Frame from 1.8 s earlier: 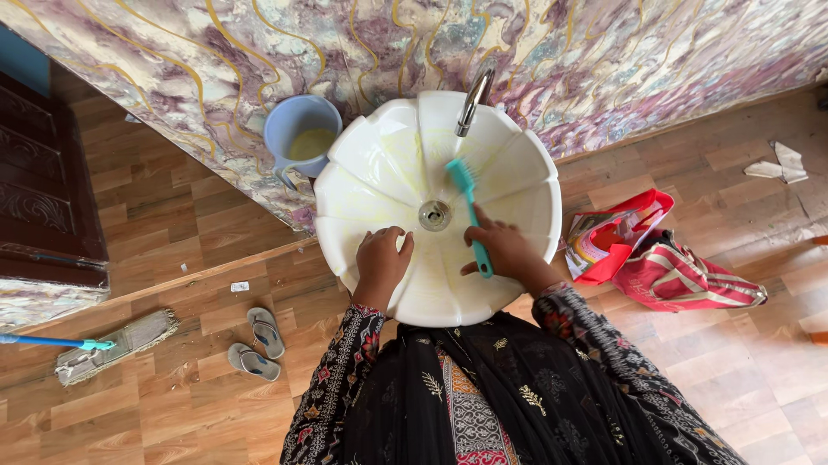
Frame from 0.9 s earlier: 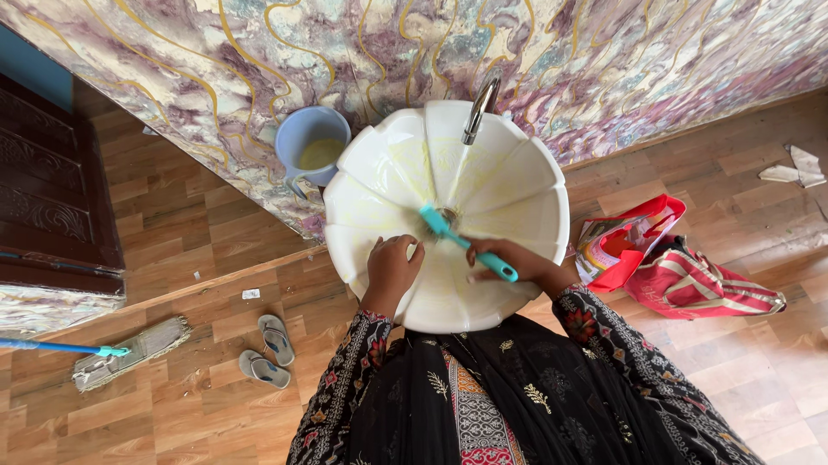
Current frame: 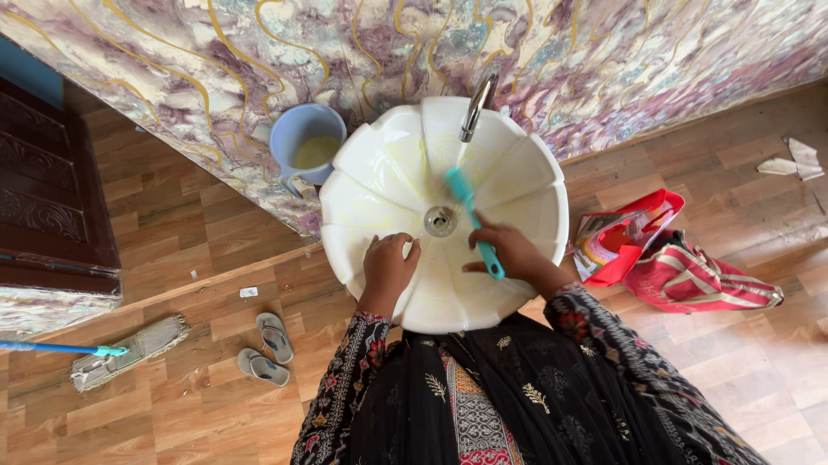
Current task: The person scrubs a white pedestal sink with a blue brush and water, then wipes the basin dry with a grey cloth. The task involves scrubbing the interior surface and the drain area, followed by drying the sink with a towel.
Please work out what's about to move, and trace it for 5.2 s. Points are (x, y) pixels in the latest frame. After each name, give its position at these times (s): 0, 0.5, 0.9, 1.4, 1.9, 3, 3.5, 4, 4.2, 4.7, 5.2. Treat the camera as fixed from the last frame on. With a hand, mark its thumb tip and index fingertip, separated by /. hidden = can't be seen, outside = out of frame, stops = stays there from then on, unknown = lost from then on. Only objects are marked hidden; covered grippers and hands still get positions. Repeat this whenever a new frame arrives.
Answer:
turquoise scrub brush: (476, 222) (461, 259) (461, 248) (483, 217) (451, 251) (461, 260) (428, 266) (465, 242) (448, 226) (483, 209) (497, 206)
left hand: (416, 241)/(409, 242) (415, 242)/(408, 243) (433, 253)/(425, 233) (439, 265)/(434, 240) (439, 273)/(436, 239) (482, 277)/(469, 272) (456, 266)/(440, 274) (469, 253)/(459, 248) (455, 240)/(456, 220) (470, 243)/(471, 202) (406, 241)/(386, 218)
right hand: (468, 271)/(477, 250) (480, 295)/(470, 279) (471, 290)/(465, 270) (474, 261)/(476, 244) (464, 292)/(454, 272) (539, 158)/(545, 136) (496, 168)/(498, 136) (547, 183)/(549, 166) (481, 287)/(458, 239) (480, 248)/(466, 229) (503, 261)/(508, 238)

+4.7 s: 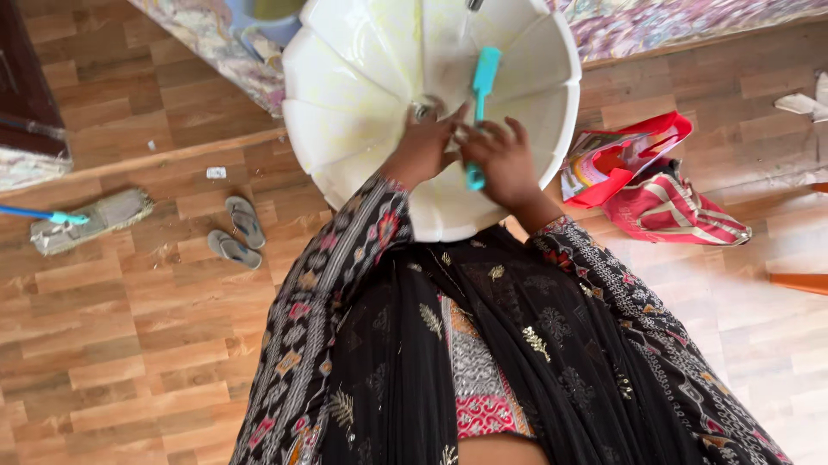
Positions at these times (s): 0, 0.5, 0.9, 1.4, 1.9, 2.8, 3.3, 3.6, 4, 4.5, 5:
turquoise scrub brush: (479, 119) (495, 115) (451, 121) (428, 131) (420, 135) (422, 127) (433, 168) (522, 119) (501, 144) (520, 189) (512, 168)
left hand: (458, 158)/(464, 107) (385, 152)/(360, 123) (388, 154)/(368, 131) (386, 163)/(370, 138) (385, 167)/(373, 139) (393, 168)/(383, 143) (394, 170)/(384, 146) (395, 172)/(387, 148) (403, 178)/(396, 154) (404, 188)/(404, 166) (405, 189)/(406, 169)
right hand: (470, 166)/(457, 142) (494, 182)/(503, 156) (469, 178)/(475, 155) (449, 187)/(456, 168) (434, 191)/(437, 171) (418, 189)/(429, 172) (438, 220)/(447, 209) (488, 188)/(504, 176) (477, 196)/(489, 180) (505, 238)/(515, 220) (476, 222)/(492, 211)

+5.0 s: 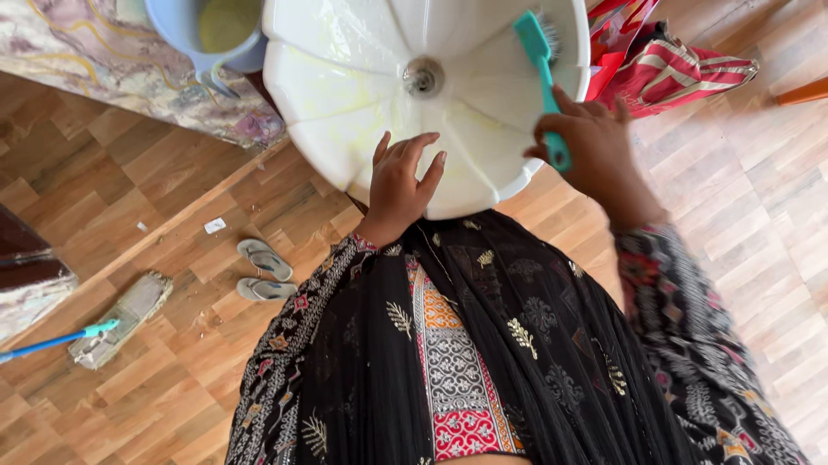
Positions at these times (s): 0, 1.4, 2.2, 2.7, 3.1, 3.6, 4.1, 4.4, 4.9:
turquoise scrub brush: (547, 90) (402, 3) outside outside outside (481, 10) (456, 70) (397, 34) (441, 6)
left hand: (442, 156)/(435, 135) (391, 128)/(374, 108) (390, 123)/(380, 103) (384, 122)/(374, 104) (379, 113)/(367, 96) (384, 111)/(371, 95) stops
right hand: (526, 162)/(540, 144) (430, 74)/(416, 39) outside outside outside (476, 31)/outside (460, 84)/(447, 73) (399, 50)/(391, 40) (442, 30)/(432, 25)

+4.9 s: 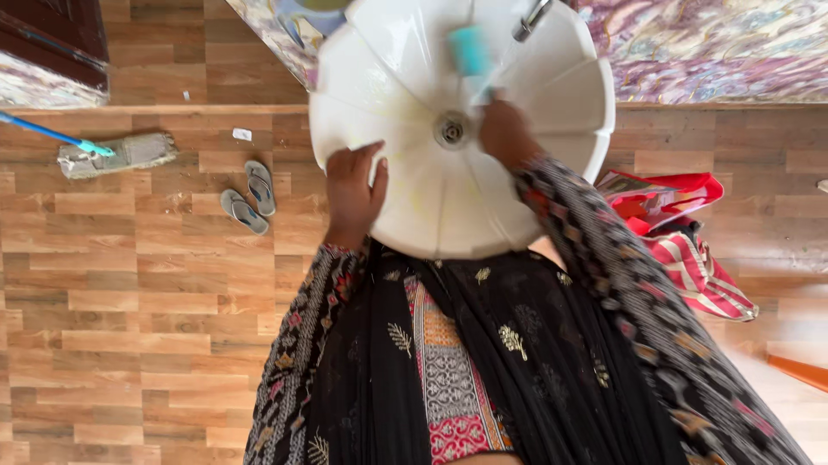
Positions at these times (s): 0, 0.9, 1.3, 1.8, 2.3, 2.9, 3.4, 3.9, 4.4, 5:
turquoise scrub brush: (494, 99) (521, 141) (421, 104) (457, 104) (575, 79) (593, 98) (553, 108) (526, 166) (588, 124) (602, 154)
left hand: (381, 159)/(380, 143) (388, 187)/(374, 159) (381, 183)/(372, 150) (385, 184)/(375, 150) (405, 182)/(385, 154) (503, 266)/(479, 263) (466, 213)/(443, 197) (458, 218)/(437, 196) (467, 218)/(445, 204) (537, 260)/(513, 247)
right hand: (484, 118)/(480, 108) (525, 151)/(525, 134) (425, 140)/(430, 120) (455, 132)/(458, 121) (573, 99)/(586, 67) (631, 110)/(600, 93) (570, 120)/(556, 101) (553, 180)/(538, 160) (620, 131)/(596, 116) (654, 126)/(619, 127)

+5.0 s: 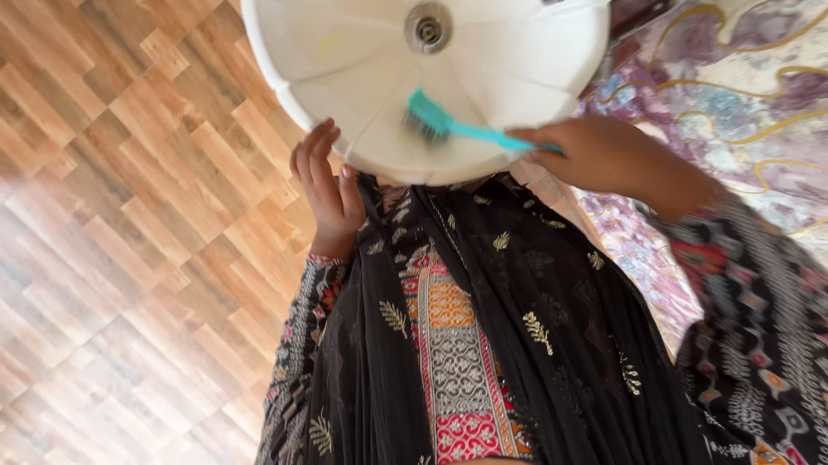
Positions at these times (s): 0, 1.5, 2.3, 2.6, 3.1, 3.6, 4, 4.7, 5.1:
turquoise scrub brush: (485, 134) (477, 122) (386, 200) (394, 176) (398, 173) (410, 221) (459, 250) (424, 220) (397, 167)
left hand: (345, 163)/(337, 130) (463, 279)/(478, 260) (392, 240)/(382, 204) (431, 184)/(413, 182) (420, 192)/(412, 184) (436, 229)/(437, 232) (464, 275)/(473, 269) (450, 235)/(449, 231) (413, 195)/(415, 188)
right hand: (538, 152)/(518, 127) (491, 132)/(475, 109) (404, 237)/(391, 205) (463, 178)/(466, 166) (617, 61)/(638, 64) (600, 113)/(624, 112) (577, 153)/(602, 158) (576, 201)/(608, 181) (541, 194)/(546, 188)

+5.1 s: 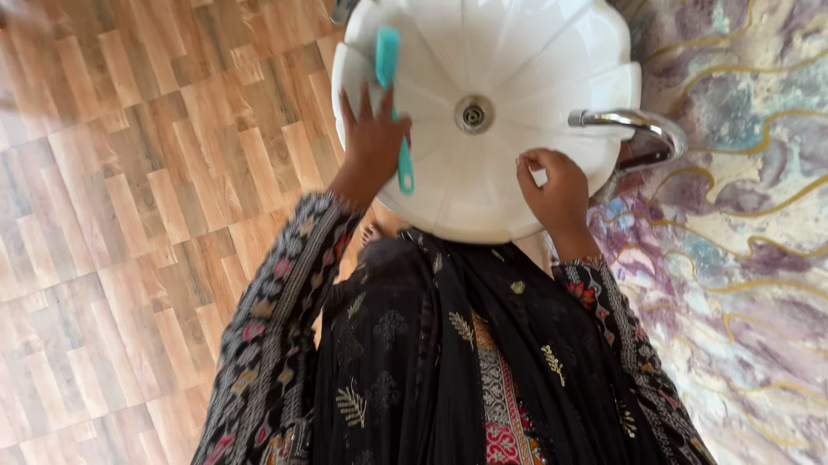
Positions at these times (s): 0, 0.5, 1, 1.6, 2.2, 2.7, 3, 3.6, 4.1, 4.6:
turquoise scrub brush: (395, 110) (385, 75) (507, 163) (437, 154) (363, 62) (425, 137) (388, 101) (408, 89) outside outside
left hand: (403, 142)/(406, 135) (393, 123)/(393, 121) (511, 183)/(519, 173) (426, 170)/(428, 169) (379, 73)/(375, 70) (434, 165)/(433, 156) (394, 127)/(395, 120) (426, 107)/(426, 97) (381, 10)/outside outside
right hand: (519, 159)/(525, 156) (522, 155)/(526, 156) (513, 151)/(516, 158) (491, 153)/(499, 163) (495, 152)/(503, 162) (509, 149)/(514, 158) (503, 147)/(509, 155) (503, 153)/(510, 163) (540, 40)/(542, 73) outside

